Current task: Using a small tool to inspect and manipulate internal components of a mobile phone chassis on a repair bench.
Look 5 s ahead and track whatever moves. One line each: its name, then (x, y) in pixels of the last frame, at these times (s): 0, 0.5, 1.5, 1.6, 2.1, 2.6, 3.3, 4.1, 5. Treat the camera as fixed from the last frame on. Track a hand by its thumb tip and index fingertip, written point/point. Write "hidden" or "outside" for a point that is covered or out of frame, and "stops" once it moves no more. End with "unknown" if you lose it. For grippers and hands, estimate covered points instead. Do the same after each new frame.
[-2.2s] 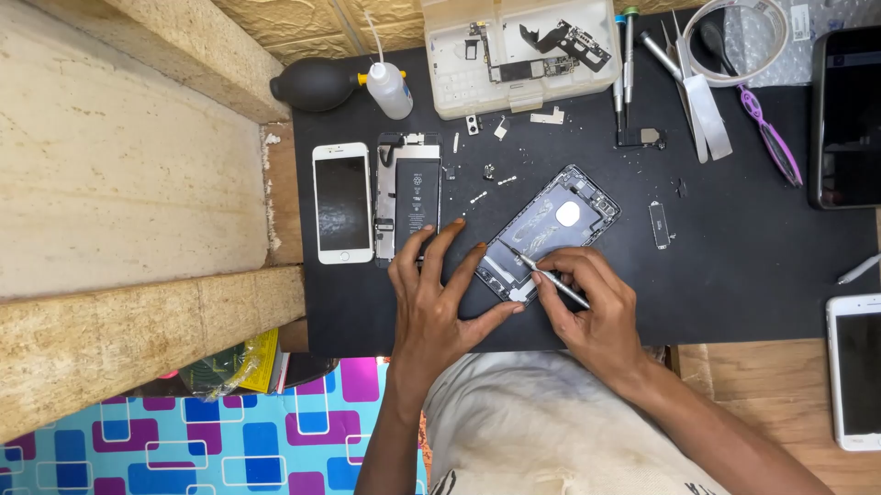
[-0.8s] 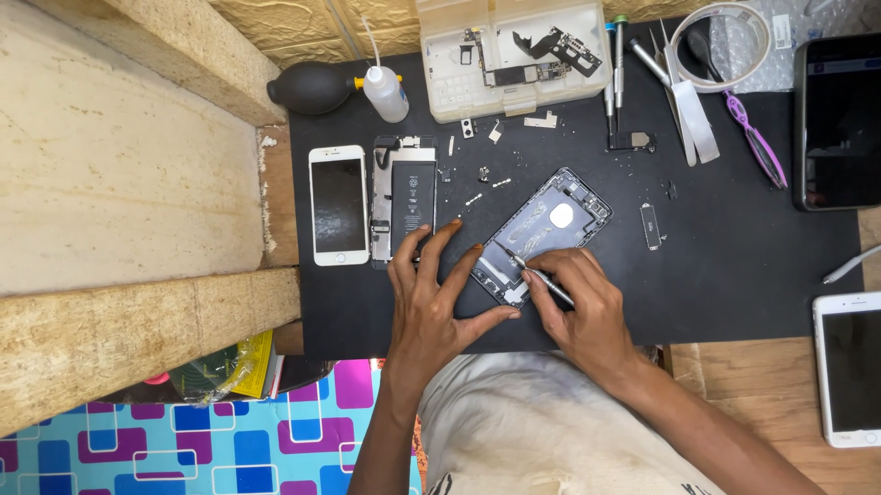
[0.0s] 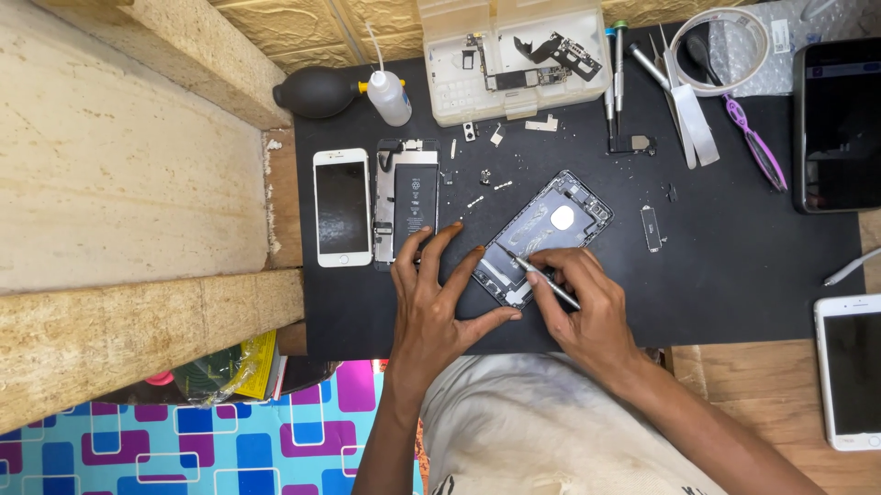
left hand: (522, 314)/(483, 255) (521, 315)/(482, 254) (485, 256)/(483, 243) (485, 253)/(486, 248) (450, 231)/(452, 232) (454, 238)/(459, 233) (452, 244)/(457, 235) (491, 262)/(490, 256) (491, 252)/(493, 252)
right hand: (529, 271)/(533, 265) (529, 271)/(531, 267) (528, 278)/(534, 272) (528, 279)/(534, 273) (530, 276)/(537, 271) (530, 273)/(538, 268) (531, 271)/(537, 270) (530, 273)/(529, 273) (548, 266)/(554, 267)

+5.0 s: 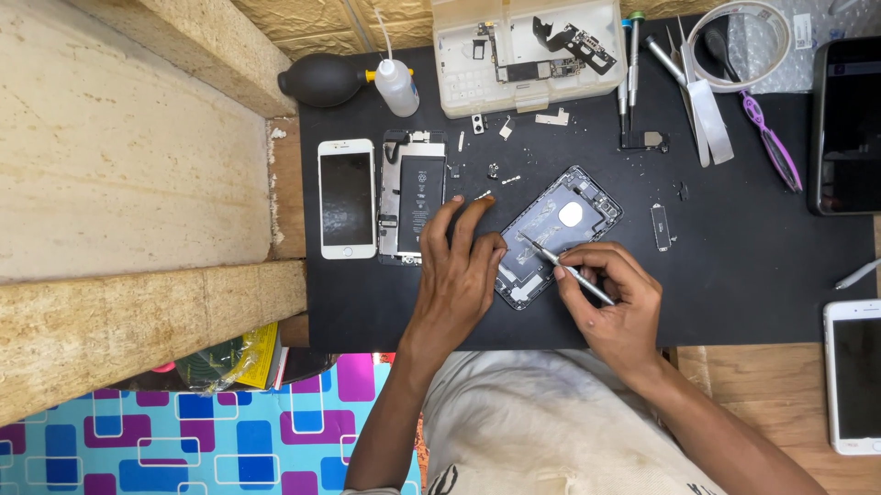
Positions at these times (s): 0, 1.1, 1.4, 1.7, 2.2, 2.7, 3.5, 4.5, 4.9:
silver precision knife: (570, 271) (569, 269) (569, 269) (570, 269) (571, 268) (586, 258) (562, 263) stops
left hand: (498, 248)/(500, 248) (453, 224)/(455, 227) (454, 224)/(454, 226) (453, 225)/(455, 225) (450, 226)/(456, 226) (500, 249)/(501, 224) (491, 247)/(502, 233) (490, 247)/(497, 235) (495, 246)/(504, 237)
right hand: (557, 264)/(563, 265) (557, 262)/(563, 260) (557, 262)/(563, 262) (555, 262)/(562, 261) (556, 263)/(563, 261) (572, 251)/(575, 249) (553, 256)/(552, 258) stops

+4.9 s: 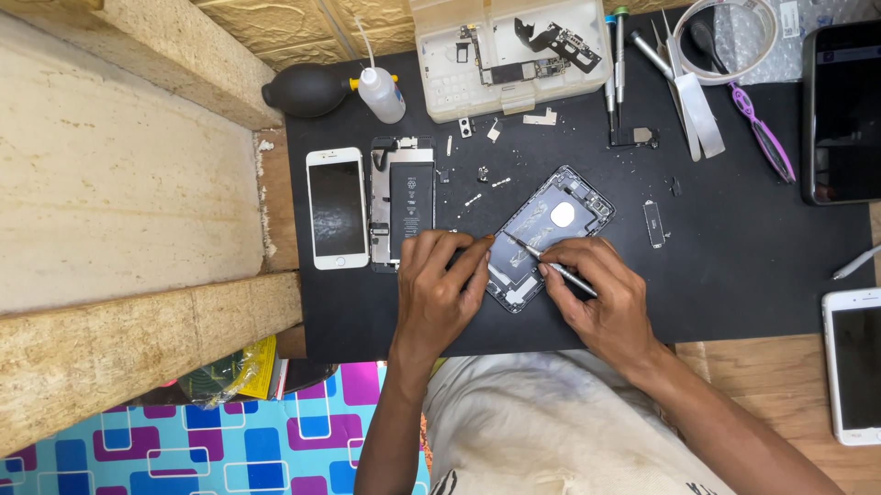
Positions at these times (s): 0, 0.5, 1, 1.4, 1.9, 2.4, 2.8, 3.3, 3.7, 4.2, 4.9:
silver precision knife: (555, 267) (553, 267) (541, 265) (544, 264) (547, 265) (548, 262) (550, 267) (547, 276) (549, 271) (553, 269) (572, 260)
left hand: (485, 252)/(493, 243) (481, 252)/(491, 243) (481, 251)/(491, 240) (479, 254)/(492, 239) (479, 255)/(492, 238) (479, 254)/(491, 239) (479, 245)/(482, 228) (483, 247)/(486, 241) (454, 234)/(456, 230) (458, 233)/(467, 226) (486, 249)/(489, 241)
right hand: (543, 260)/(543, 262) (542, 261)/(542, 263) (535, 260)/(529, 261) (531, 259)/(534, 253) (534, 256)/(535, 254) (534, 256)/(539, 254) (535, 263)/(541, 260) (528, 269)/(534, 266) (534, 267)/(542, 260) (537, 266)/(542, 258) (558, 253)/(563, 251)

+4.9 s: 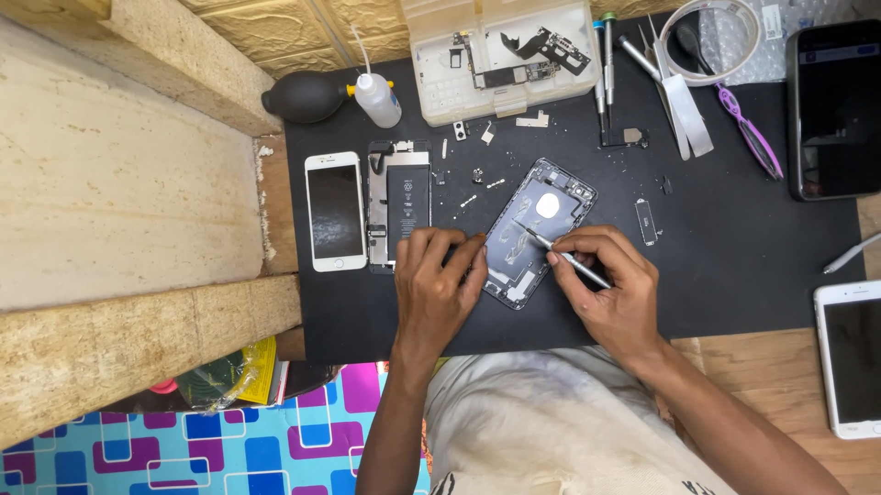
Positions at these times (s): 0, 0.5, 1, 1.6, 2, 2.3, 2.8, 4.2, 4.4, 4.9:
silver precision knife: (566, 257) (558, 248) (557, 247) (553, 243) (559, 241) (561, 241) (560, 242) (564, 249) stops
left hand: (481, 248)/(484, 240) (479, 254)/(489, 239) (478, 253)/(491, 236) (477, 257)/(491, 239) (478, 257)/(492, 239) (478, 256)/(492, 238) (477, 256)/(491, 240) (479, 250)/(484, 230) (466, 238)/(468, 221) (465, 238)/(469, 223)
right hand: (552, 251)/(556, 249) (548, 244)/(550, 242) (545, 244)/(547, 242) (541, 242)/(539, 236) (543, 237)/(549, 227) (547, 235)/(551, 229) (546, 236)/(550, 230) (551, 243)/(557, 239) (546, 243)/(550, 241) (554, 245)/(560, 241)

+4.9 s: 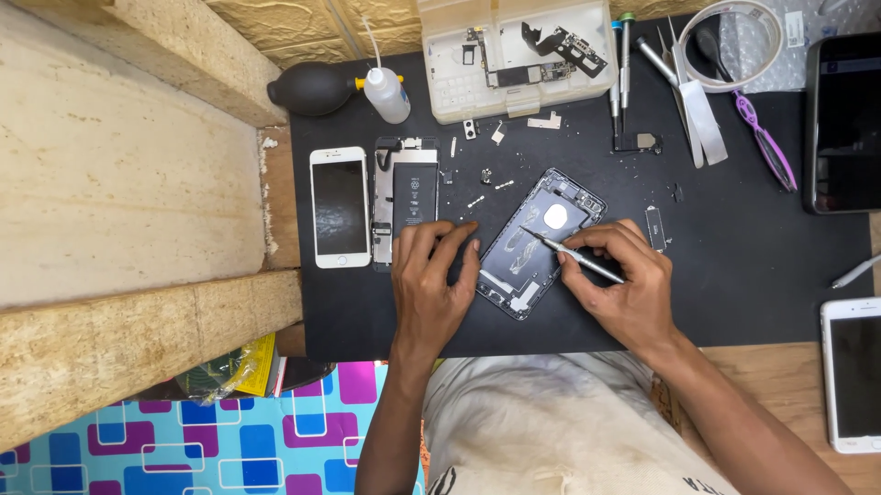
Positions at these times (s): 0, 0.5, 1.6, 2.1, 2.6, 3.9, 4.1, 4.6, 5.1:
silver precision knife: (574, 256) (574, 257) (569, 251) (563, 256) (528, 248) (573, 243) (573, 243) (573, 242) (566, 251)
left hand: (472, 240)/(477, 226) (478, 243)/(481, 229) (482, 251)/(490, 241) (464, 243)/(471, 230) (441, 255)/(469, 233) (490, 249)/(494, 237) stops
right hand: (562, 250)/(569, 247) (561, 251)/(567, 247) (560, 246)/(562, 246) (548, 249)/(554, 250) (516, 251)/(521, 239) (562, 239)/(569, 235) (558, 239)/(569, 236) (561, 237)/(569, 234) (554, 247)/(562, 248)

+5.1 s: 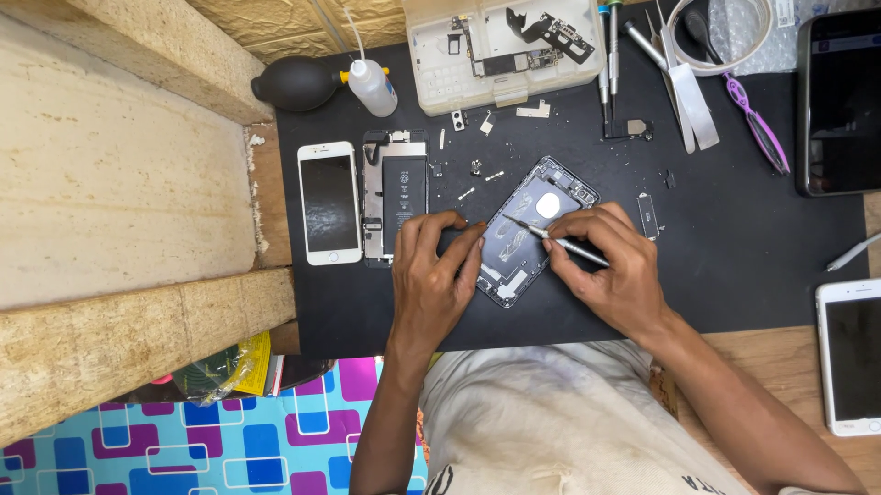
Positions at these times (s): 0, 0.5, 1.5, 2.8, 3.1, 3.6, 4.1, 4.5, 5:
silver precision knife: (557, 241) (549, 251) (547, 247) (564, 262) (555, 266) (555, 266) (549, 264) (552, 262) (556, 261)
open gray phone chassis: (530, 231) (528, 232) (532, 230) (537, 249) stops
left hand: (478, 241)/(484, 230) (476, 240)/(482, 230) (477, 239)/(487, 230) (480, 257)/(495, 249) stops
right hand: (545, 237)/(553, 238) (537, 244)/(540, 247) (538, 244)/(536, 243) (551, 255)/(555, 257) (550, 260)/(546, 264) (549, 262)/(543, 263) (544, 260)/(538, 261) (546, 255)/(544, 255) (545, 254)/(545, 254)

